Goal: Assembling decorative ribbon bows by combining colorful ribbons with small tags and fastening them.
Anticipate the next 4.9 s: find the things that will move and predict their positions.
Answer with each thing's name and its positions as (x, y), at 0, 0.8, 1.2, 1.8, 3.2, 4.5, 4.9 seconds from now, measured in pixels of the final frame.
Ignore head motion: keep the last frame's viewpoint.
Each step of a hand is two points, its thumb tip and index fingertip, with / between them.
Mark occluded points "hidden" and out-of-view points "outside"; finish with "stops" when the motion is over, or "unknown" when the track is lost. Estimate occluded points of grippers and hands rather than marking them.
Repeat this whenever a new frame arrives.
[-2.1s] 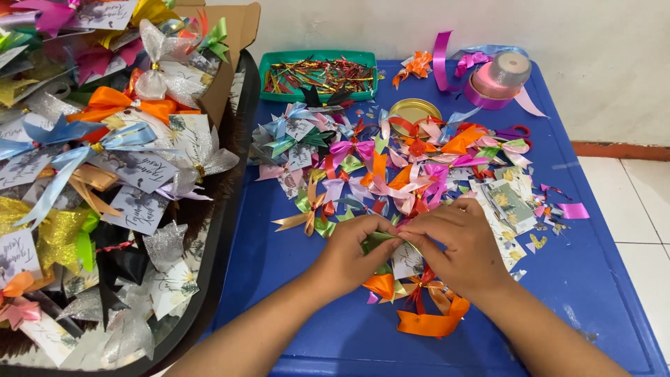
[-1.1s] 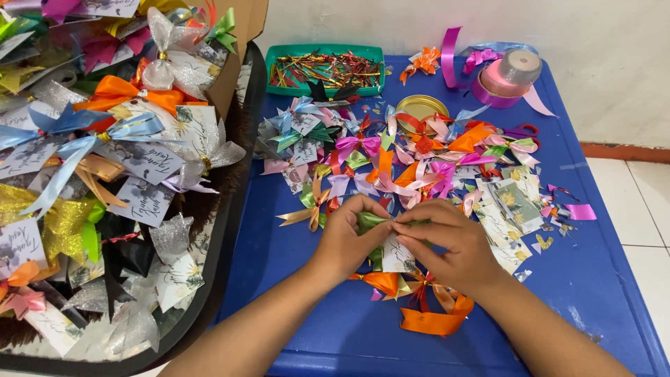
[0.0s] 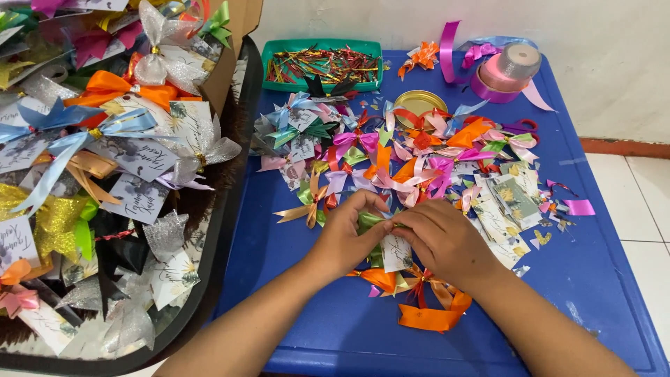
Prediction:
right hand: (398, 227)/(393, 216) (403, 222)/(394, 223) (403, 225)/(395, 220) (406, 227)/(397, 221) (403, 236)/(404, 228) (405, 231)/(406, 221) (406, 232)/(402, 213)

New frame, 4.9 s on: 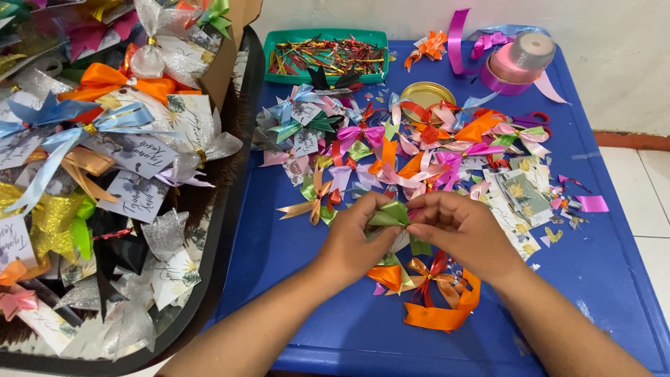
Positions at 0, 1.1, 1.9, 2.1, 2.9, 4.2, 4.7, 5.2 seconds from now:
light green ribbon bow with tag: (399, 220) (401, 229) (406, 212) (396, 201) (388, 193) (397, 195) (391, 189) (407, 120)
left hand: (396, 230)/(398, 211) (398, 231)/(406, 210) (397, 217)/(395, 204) (390, 205)/(383, 191) (378, 198)/(369, 181) (385, 228)/(393, 204) (382, 212)/(382, 204) (378, 221)/(385, 208)
right hand: (413, 231)/(408, 212) (416, 236)/(414, 229) (413, 221)/(414, 192) (422, 211)/(424, 200) (412, 218)/(408, 219) (407, 239)/(403, 239) (428, 217)/(420, 202) (426, 167)/(430, 160)

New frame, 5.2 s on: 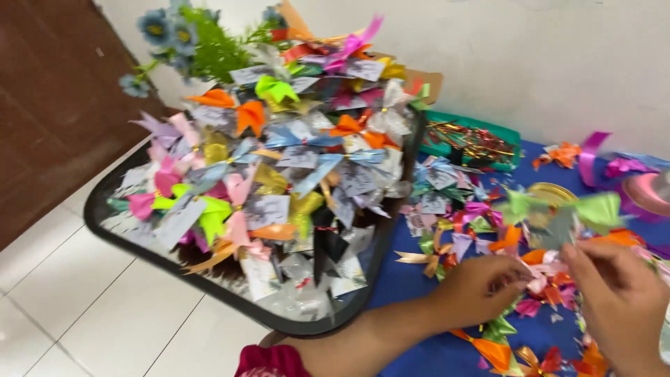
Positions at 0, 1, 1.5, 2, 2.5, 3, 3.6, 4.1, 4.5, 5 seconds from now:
light green ribbon bow with tag: (560, 213) (319, 113) stops
magenta ribbon bow: (479, 213) (479, 213) (479, 213) (479, 213) (479, 213) (479, 213) (489, 234) (470, 225) (464, 224) (508, 269)
left hand: (517, 289)/(524, 280) (511, 288)/(517, 280) (491, 288)/(493, 254) (498, 286)/(517, 267) (495, 260)/(489, 233) (499, 267)/(485, 242) (491, 264)/(485, 251) (481, 248)/(482, 232) (484, 235)/(482, 232) (509, 282)/(517, 274)
right hand: (572, 258)/(577, 252) (413, 132)/(407, 104) (567, 281)/(566, 266) (534, 295)/(532, 271) (579, 276)/(574, 267) (558, 279)/(550, 271) (546, 280)/(540, 273) (549, 277)/(540, 270) (550, 280)/(544, 278) (529, 294)/(532, 276)

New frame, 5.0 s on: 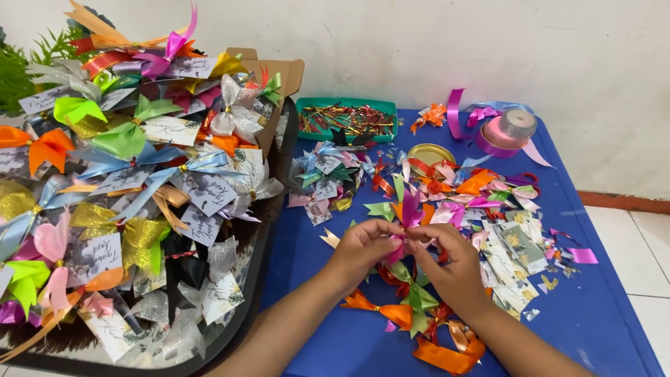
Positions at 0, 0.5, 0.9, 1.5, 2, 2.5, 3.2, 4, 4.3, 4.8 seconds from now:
magenta ribbon bow: (404, 228) (402, 239) (410, 238) (416, 244) (406, 247) (409, 248) (413, 245) (405, 235) (403, 235) (416, 255)
left hand: (395, 243)/(401, 233) (397, 247)/(391, 220) (400, 255)/(397, 223) (396, 251)/(402, 244) (389, 256)/(401, 239) (402, 251)/(403, 236) (402, 248)/(408, 232) (391, 239)/(393, 224) (390, 245)/(393, 221) (395, 258)/(410, 246)
right hand: (410, 249)/(410, 232) (409, 250)/(405, 241) (415, 246)/(410, 244) (422, 248)/(411, 252) (408, 264)/(406, 235) (415, 255)/(416, 244) (425, 243)/(422, 240) (413, 254)/(404, 256) (420, 250)/(414, 248) (429, 235)/(423, 243)

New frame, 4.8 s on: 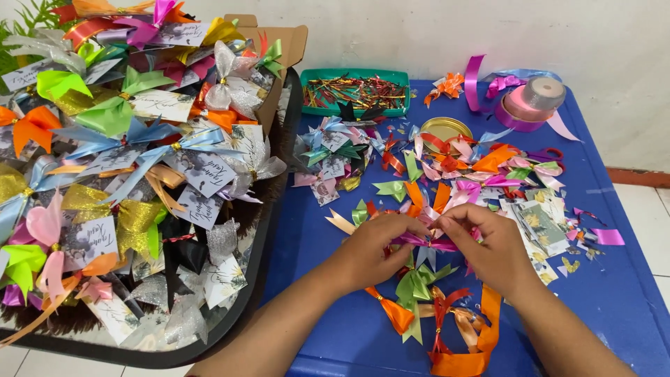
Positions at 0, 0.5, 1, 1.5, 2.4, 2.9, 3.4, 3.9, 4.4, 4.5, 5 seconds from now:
magenta ribbon bow: (429, 242) (433, 251) (434, 257) (436, 252) (429, 246) (416, 230) (418, 230) (419, 230) (418, 228) (418, 229) (392, 209)
gray-green floral tag: (543, 227) (543, 227) (543, 227) (543, 227) (543, 227) (538, 225) (547, 210) (542, 204) (539, 201) (540, 197) (542, 177)
left hand: (408, 245)/(424, 232) (423, 251)/(428, 245) (427, 259)/(431, 253) (424, 251)/(432, 247) (424, 249)/(423, 237) (414, 231)/(407, 224) (414, 232)/(407, 221) (416, 232)/(408, 222) (415, 232)/(408, 221) (415, 232)/(409, 221) (389, 210)/(387, 202)
right hand: (445, 221)/(438, 229) (439, 224)/(430, 230) (434, 227)/(425, 233) (439, 220)/(430, 227) (444, 225)/(436, 232) (520, 234)/(553, 218) (548, 210)/(555, 201) (552, 208)/(544, 177) (550, 204)/(543, 180) (550, 198)/(545, 182) (565, 177)/(568, 173)

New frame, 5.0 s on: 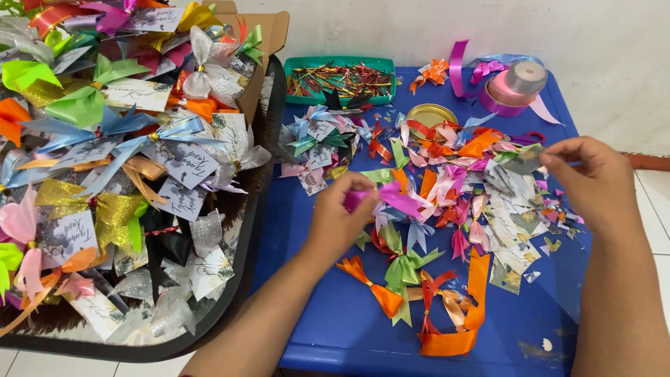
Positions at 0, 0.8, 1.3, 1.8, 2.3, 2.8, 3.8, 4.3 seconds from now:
magenta ribbon bow: (379, 197) (390, 207) (374, 209) (374, 209) (374, 209) (374, 209) (358, 265) hidden
gray-green floral tag: (526, 160) (429, 203) (381, 183) (350, 175) (351, 173) (358, 195) (336, 280) (348, 270)
metal hole punch: hidden hidden hidden hidden hidden (495, 167) (515, 141) (543, 129)
small light green ribbon bow: hidden (510, 159) (510, 159) (510, 159) (498, 166) (501, 176) (507, 198) (507, 198)
left hand: (376, 198)/(373, 190) (380, 204)/(393, 197) (373, 190)/(375, 192) (352, 181)/(353, 179) (351, 180)/(353, 177) (363, 207)/(365, 195) (334, 291)/(330, 283) (343, 278)/(345, 263)
right hand: (548, 160)/(550, 155) (438, 207)/(441, 182) (492, 171)/(495, 148) (532, 198)/(512, 187) (501, 176)/(504, 159) (487, 177)/(508, 159) (523, 156)/(528, 152) (578, 143)/(537, 134)

